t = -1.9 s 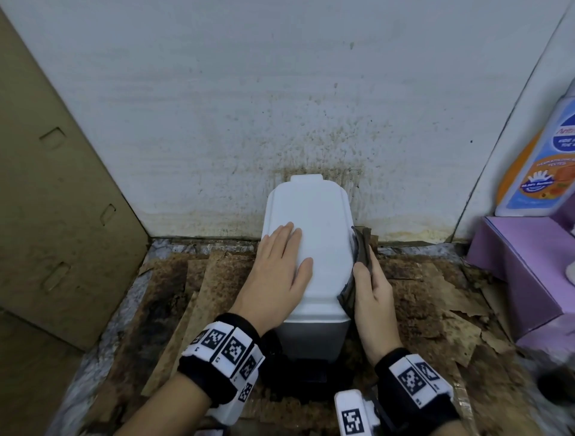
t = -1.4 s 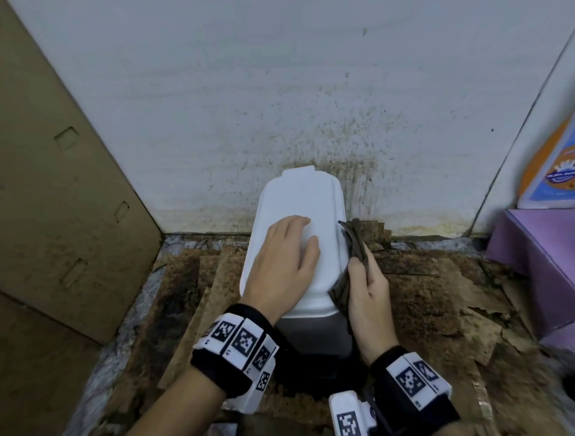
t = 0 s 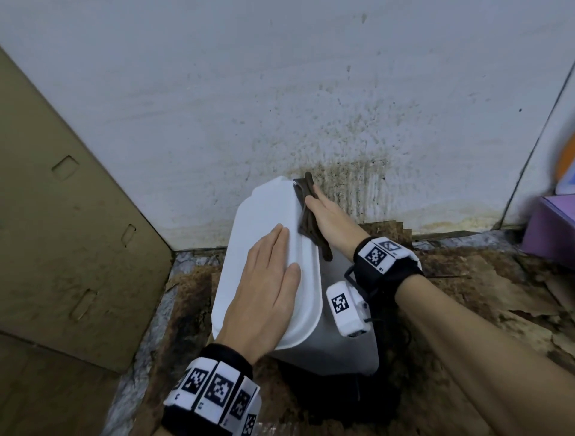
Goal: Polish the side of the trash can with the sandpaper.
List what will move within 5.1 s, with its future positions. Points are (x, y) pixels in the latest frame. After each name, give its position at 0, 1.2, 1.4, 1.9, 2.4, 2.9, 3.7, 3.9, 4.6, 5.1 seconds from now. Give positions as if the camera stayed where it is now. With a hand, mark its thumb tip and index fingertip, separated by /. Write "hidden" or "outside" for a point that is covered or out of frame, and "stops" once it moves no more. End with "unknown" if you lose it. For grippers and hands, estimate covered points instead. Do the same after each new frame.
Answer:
gray trash can with white lid: (292, 280) (282, 281) (281, 280) (279, 281) (280, 280) (282, 289) (290, 287) (290, 288) (279, 289) (280, 290)
folded dark sandpaper: (311, 214) (307, 233) (304, 263) (302, 263) (307, 249) (291, 291) (334, 322) (345, 327) (319, 319) (353, 333)
left hand: (295, 261)/(288, 225) (293, 265)/(287, 227) (288, 266)/(283, 230) (284, 266)/(279, 229) (289, 267)/(283, 230) (277, 279)/(260, 235) (276, 279)/(257, 235) (277, 280)/(257, 235) (255, 283)/(235, 240) (256, 283)/(237, 239)
right hand: (307, 190)/(312, 177) (309, 228)/(317, 203) (307, 259)/(314, 228) (304, 256)/(309, 226) (309, 244)/(315, 216) (301, 296)/(303, 262) (341, 325)/(342, 298) (350, 330)/(353, 305) (322, 328)/(327, 298) (355, 336)/(365, 317)

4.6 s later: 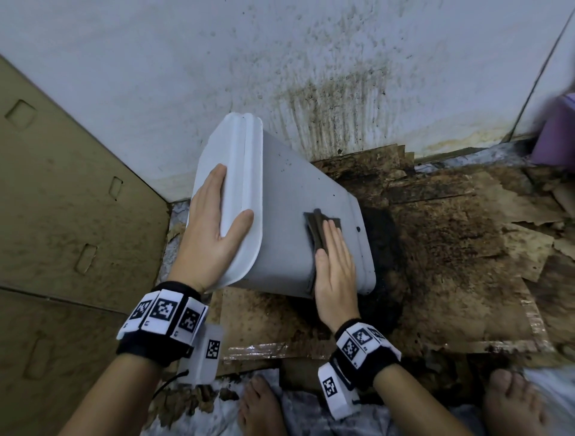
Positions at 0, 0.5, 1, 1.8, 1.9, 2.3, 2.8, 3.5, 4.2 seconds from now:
folded dark sandpaper: (320, 244) (356, 256) (296, 233) (337, 246) (314, 231) (311, 235) (348, 249) (334, 242) (316, 230)
left hand: (246, 209)/(220, 168) (248, 208)/(223, 167) (248, 207)/(223, 166) (255, 207)/(229, 164) (258, 206)/(231, 163) (255, 207)/(228, 165) (255, 206)/(228, 165) (252, 206)/(226, 165) (256, 205)/(232, 162)
right hand: (324, 251)/(327, 224) (358, 258)/(367, 241) (297, 228)/(291, 208) (339, 239)/(346, 221) (319, 225)/(321, 203) (320, 236)/(319, 208) (350, 248)/(355, 228) (342, 245)/(342, 220) (319, 225)/(323, 201)

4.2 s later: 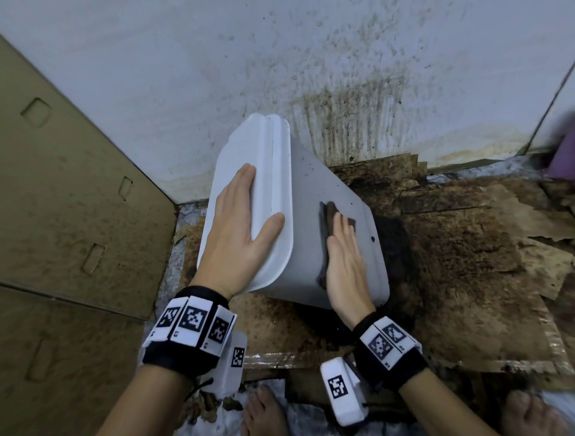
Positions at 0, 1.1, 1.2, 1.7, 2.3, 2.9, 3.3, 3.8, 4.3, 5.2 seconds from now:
folded dark sandpaper: (332, 239) (341, 208) (353, 216) (359, 225) (299, 200) (353, 226) (298, 219) (350, 247) (348, 246) (371, 263)
left hand: (276, 213)/(250, 168) (277, 211)/(250, 165) (280, 211)/(253, 164) (268, 214)/(244, 169) (255, 216)/(234, 172) (259, 217)/(237, 172) (260, 216)/(237, 172) (256, 218)/(234, 173) (261, 217)/(238, 172) (264, 216)/(241, 172)
right hand: (336, 235)/(339, 210) (335, 202)/(341, 182) (346, 210)/(351, 191) (353, 214)/(360, 199) (296, 202)/(300, 172) (350, 227)/(356, 207) (300, 223)/(304, 189) (352, 254)/(355, 229) (346, 247)/(352, 224) (377, 269)/(379, 249)

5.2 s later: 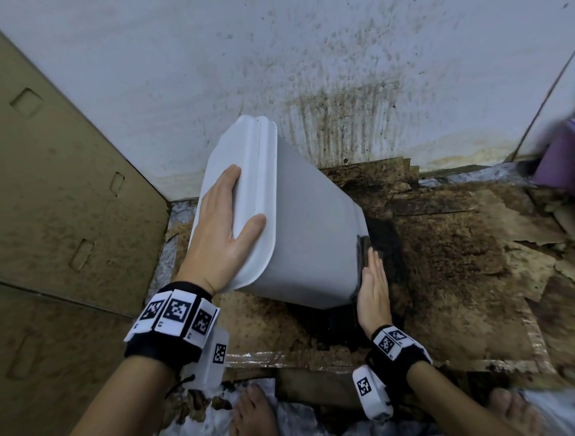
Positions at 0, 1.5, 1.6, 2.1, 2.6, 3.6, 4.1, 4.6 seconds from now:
folded dark sandpaper: (363, 263) (344, 252) (320, 242) (316, 244) (331, 245) (353, 216) (331, 199) (290, 224)
left hand: (259, 213)/(237, 169) (249, 205)/(237, 167) (244, 203)/(237, 167) (241, 207)/(234, 168) (237, 207)/(231, 169) (250, 202)/(243, 164) (247, 203)/(242, 164) (242, 203)/(235, 166)
right hand: (369, 269)/(371, 249) (346, 254)/(350, 232) (323, 246)/(326, 218) (323, 252)/(323, 222) (332, 248)/(337, 223) (344, 209)/(352, 195) (326, 197)/(332, 185) (289, 237)/(293, 204)

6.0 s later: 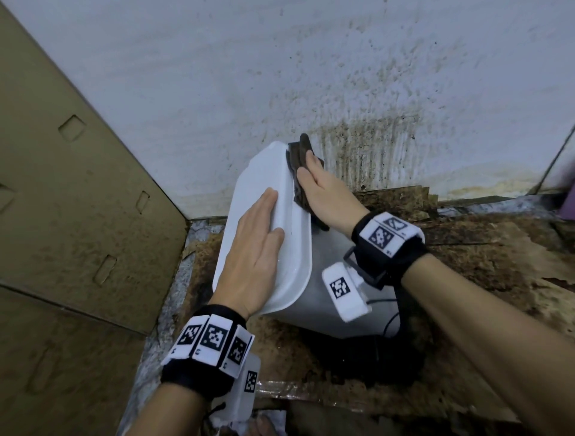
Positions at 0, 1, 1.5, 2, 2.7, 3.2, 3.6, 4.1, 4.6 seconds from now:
gray trash can with white lid: (300, 247) (297, 244) (300, 243) (303, 248) (306, 247) (307, 247) (309, 248) stops
folded dark sandpaper: (305, 177) (296, 217) (307, 185) (306, 252) (323, 228) (370, 280) (384, 293) (330, 255) (381, 291)
right hand: (300, 166)/(308, 148) (296, 218)/(305, 190) (305, 188)/(313, 164) (306, 266)/(313, 225) (327, 233)/(329, 203) (371, 284)/(374, 261) (386, 295)/(391, 277) (326, 264)/(330, 230) (382, 296)/(387, 276)

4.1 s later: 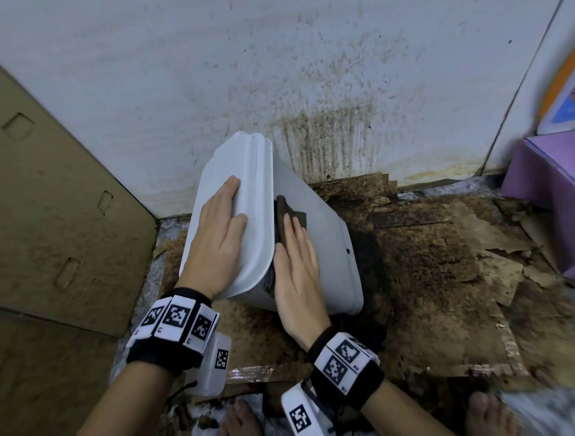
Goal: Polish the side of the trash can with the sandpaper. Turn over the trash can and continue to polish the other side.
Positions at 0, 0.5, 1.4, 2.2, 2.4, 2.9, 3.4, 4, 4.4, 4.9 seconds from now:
gray trash can with white lid: (268, 230) (269, 231) (265, 231) (267, 230) (270, 225) (309, 221) (325, 225) (323, 234) (313, 238) (311, 234)
folded dark sandpaper: (286, 237) (343, 271) (294, 248) (330, 249) (326, 221) (368, 186) (383, 200) (379, 233) (366, 226) (388, 152)
left hand: (239, 214)/(236, 180) (238, 216)/(236, 180) (231, 217)/(230, 181) (247, 212)/(242, 178) (275, 207)/(266, 171) (315, 175)/(314, 141) (302, 209)/(267, 205) (292, 203)/(275, 184) (279, 206)/(261, 195) (280, 239)/(234, 236)
right hand: (282, 246)/(286, 214) (344, 275)/(348, 257) (299, 259)/(302, 230) (335, 258)/(333, 239) (334, 219)/(323, 202) (350, 189)/(378, 146) (345, 203)/(373, 170) (332, 231)/(393, 199) (322, 221)/(381, 194) (356, 141)/(384, 129)

